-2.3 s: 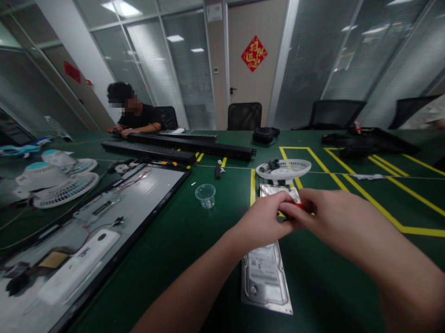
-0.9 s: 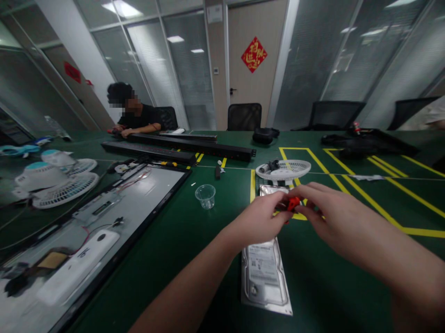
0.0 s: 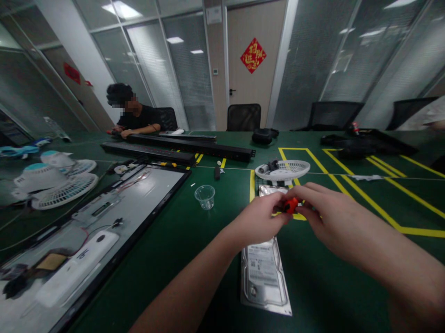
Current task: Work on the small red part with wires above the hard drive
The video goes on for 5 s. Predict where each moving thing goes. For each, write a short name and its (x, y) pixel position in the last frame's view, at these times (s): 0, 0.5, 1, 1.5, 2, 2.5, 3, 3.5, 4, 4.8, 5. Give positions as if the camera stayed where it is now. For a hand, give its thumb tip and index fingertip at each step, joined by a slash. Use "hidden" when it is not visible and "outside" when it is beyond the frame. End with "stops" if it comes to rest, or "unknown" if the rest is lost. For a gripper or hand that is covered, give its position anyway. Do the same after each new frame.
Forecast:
left hand: (293, 216)/(297, 208) (301, 226)/(296, 211) (297, 220)/(297, 208) (295, 221)/(296, 214) (303, 228)/(298, 212) (292, 220)/(298, 210) (302, 228)/(297, 212) (294, 219)/(298, 204) (301, 225)/(297, 212) stops
right hand: (301, 205)/(288, 205) (283, 205)/(294, 208) (299, 205)/(290, 209) (285, 210)/(294, 207) (288, 205)/(295, 210) (293, 209)/(289, 206) (286, 205)/(296, 210) (296, 208)/(286, 202) (281, 206)/(296, 210) (290, 206)/(292, 209) (281, 205)/(299, 213)

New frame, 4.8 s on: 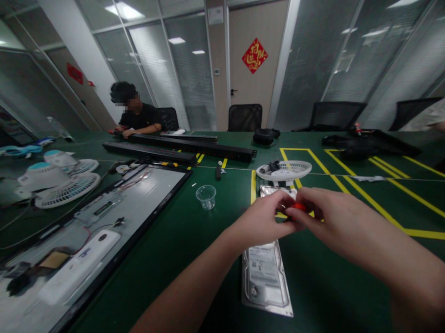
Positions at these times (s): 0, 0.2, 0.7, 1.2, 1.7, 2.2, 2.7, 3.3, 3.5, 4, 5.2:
left hand: (304, 228)/(299, 210) (303, 227)/(298, 214) (296, 219)/(299, 212) (300, 227)/(298, 216) (298, 223)/(299, 209) (297, 224)/(295, 215) (302, 227)/(297, 211) (292, 218)/(297, 207) (301, 226)/(295, 211) (292, 223)/(295, 213) (297, 223)/(299, 212)
right hand: (291, 207)/(294, 210) (283, 205)/(301, 214) (305, 210)/(292, 211) (282, 205)/(305, 216) (299, 206)/(290, 206) (284, 208)/(302, 214) (293, 206)/(290, 207) (301, 206)/(286, 205) (293, 205)/(293, 210) (284, 212)/(289, 205) (301, 209)/(290, 211)

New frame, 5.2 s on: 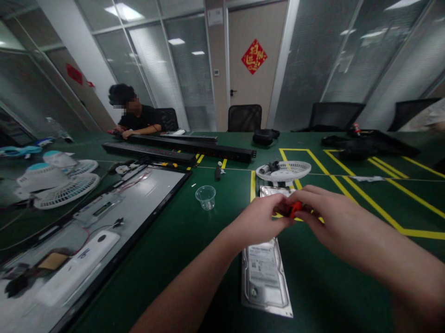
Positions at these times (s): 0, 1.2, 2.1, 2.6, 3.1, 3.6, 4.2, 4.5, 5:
right hand: (300, 209)/(289, 211) (281, 206)/(296, 209) (281, 206)/(297, 211) (297, 206)/(286, 203) (281, 205)/(298, 211) (302, 205)/(287, 207) (281, 207)/(298, 209) (301, 206)/(285, 206) (281, 204)/(304, 215)

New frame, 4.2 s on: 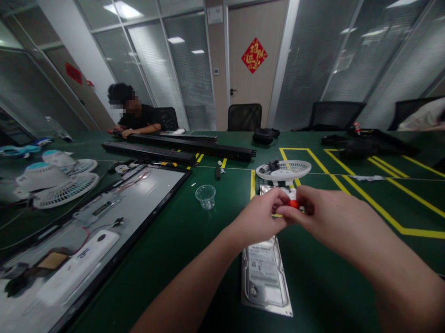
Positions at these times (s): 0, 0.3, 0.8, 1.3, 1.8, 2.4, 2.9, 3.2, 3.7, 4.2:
left hand: (291, 221)/(291, 211) (291, 216)/(297, 207) (303, 228)/(297, 218) (293, 217)/(298, 207) (301, 223)/(293, 213) (306, 230)/(300, 208) (297, 223)/(294, 217) (293, 220)/(298, 206) (293, 223)/(295, 213) (302, 226)/(298, 208)
right hand: (281, 207)/(298, 208) (301, 205)/(286, 205) (281, 203)/(304, 214) (305, 206)/(289, 203) (281, 206)/(302, 212) (293, 205)/(293, 209) (281, 208)/(298, 210) (303, 207)/(285, 206) (283, 210)/(296, 211) (293, 206)/(288, 206)

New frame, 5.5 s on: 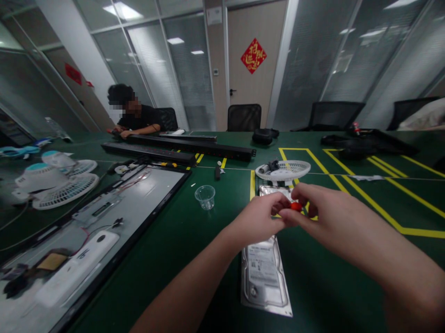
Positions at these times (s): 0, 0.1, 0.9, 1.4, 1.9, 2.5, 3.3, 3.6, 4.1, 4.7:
left hand: (295, 224)/(295, 215) (293, 220)/(298, 211) (296, 225)/(296, 210) (293, 223)/(294, 207) (295, 225)/(292, 213) (299, 230)/(298, 216) (302, 230)/(297, 212) (300, 228)/(298, 217) (291, 218)/(295, 208) (299, 229)/(294, 220)
right hand: (284, 209)/(292, 207) (290, 211)/(285, 207) (290, 209)/(286, 205) (289, 205)/(296, 211) (285, 211)/(288, 207) (286, 208)/(298, 212) (291, 206)/(291, 209) (278, 208)/(298, 214) (301, 207)/(287, 208) (278, 207)/(303, 216)

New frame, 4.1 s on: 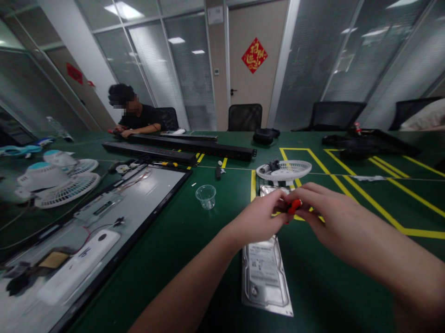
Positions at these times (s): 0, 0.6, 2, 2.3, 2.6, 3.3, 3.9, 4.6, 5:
left hand: (292, 217)/(296, 208) (300, 229)/(295, 220) (297, 223)/(300, 207) (302, 228)/(298, 210) (296, 223)/(296, 215) (306, 232)/(300, 212) (299, 224)/(300, 211) (296, 226)/(297, 216) (295, 218)/(299, 202)
right hand: (302, 207)/(288, 208) (279, 206)/(304, 216) (305, 206)/(289, 205) (291, 207)/(295, 210) (285, 213)/(299, 211) (288, 206)/(295, 209) (302, 209)/(287, 209) (283, 211)/(297, 211) (303, 206)/(285, 203)

